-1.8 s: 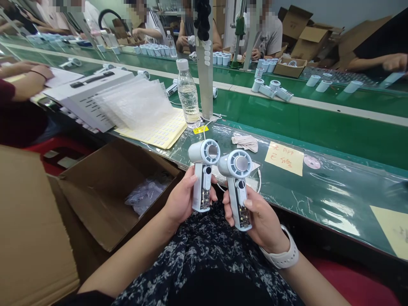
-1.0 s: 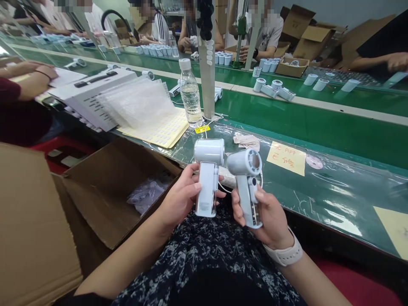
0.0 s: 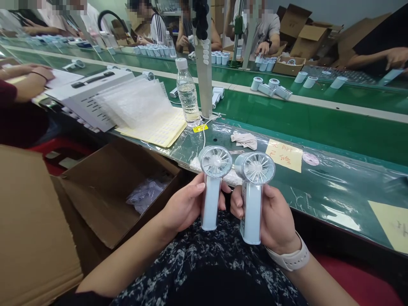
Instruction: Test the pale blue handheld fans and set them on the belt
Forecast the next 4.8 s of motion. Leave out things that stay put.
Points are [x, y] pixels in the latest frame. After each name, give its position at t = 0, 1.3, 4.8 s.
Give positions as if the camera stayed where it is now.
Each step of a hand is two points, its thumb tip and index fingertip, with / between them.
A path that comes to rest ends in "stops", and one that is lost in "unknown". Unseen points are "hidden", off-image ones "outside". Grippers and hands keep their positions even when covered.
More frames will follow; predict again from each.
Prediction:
pale blue handheld fan: [214, 183] [221, 185] [226, 207]
left hand: [208, 181]/[222, 183] [215, 185]/[213, 180] [248, 280]/[238, 174]
right hand: [257, 179]/[244, 197] [255, 183]/[243, 178] unknown

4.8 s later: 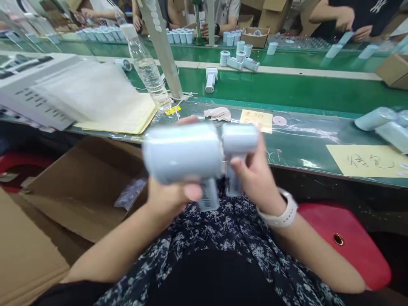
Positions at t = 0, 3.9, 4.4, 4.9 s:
pale blue handheld fan: [191, 162] [380, 86] stops
orange drink bottle: hidden [166, 179] [193, 161] [212, 148]
orange bottle cap: hidden [132, 176] [153, 148] [172, 120]
left hand: [188, 188]/[191, 122] [143, 187]/[157, 178] unknown

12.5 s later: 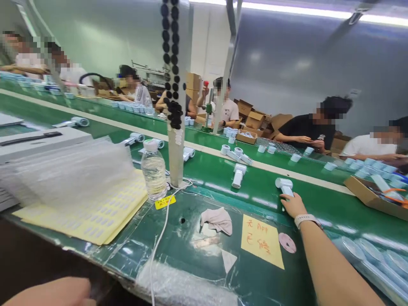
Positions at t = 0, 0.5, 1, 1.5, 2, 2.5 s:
pale blue handheld fan: [285, 188] [246, 178] [210, 214] stops
pale blue handheld fan: [238, 175] [234, 176] [190, 222] stops
right hand: [281, 197]/[281, 195] [230, 184]/[237, 188] outside/[165, 276] outside outside outside

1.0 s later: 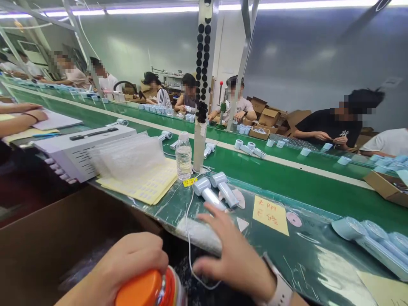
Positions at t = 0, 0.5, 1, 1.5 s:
right hand: [191, 260]/[197, 216] outside outside/[217, 293] outside/[215, 293]

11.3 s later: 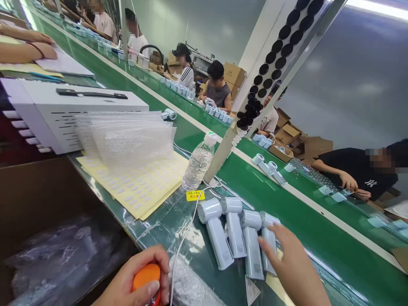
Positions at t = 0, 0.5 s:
pale blue handheld fan: [270, 240] [273, 225]
right hand: [255, 238]/[259, 228] [209, 166]/[212, 164]

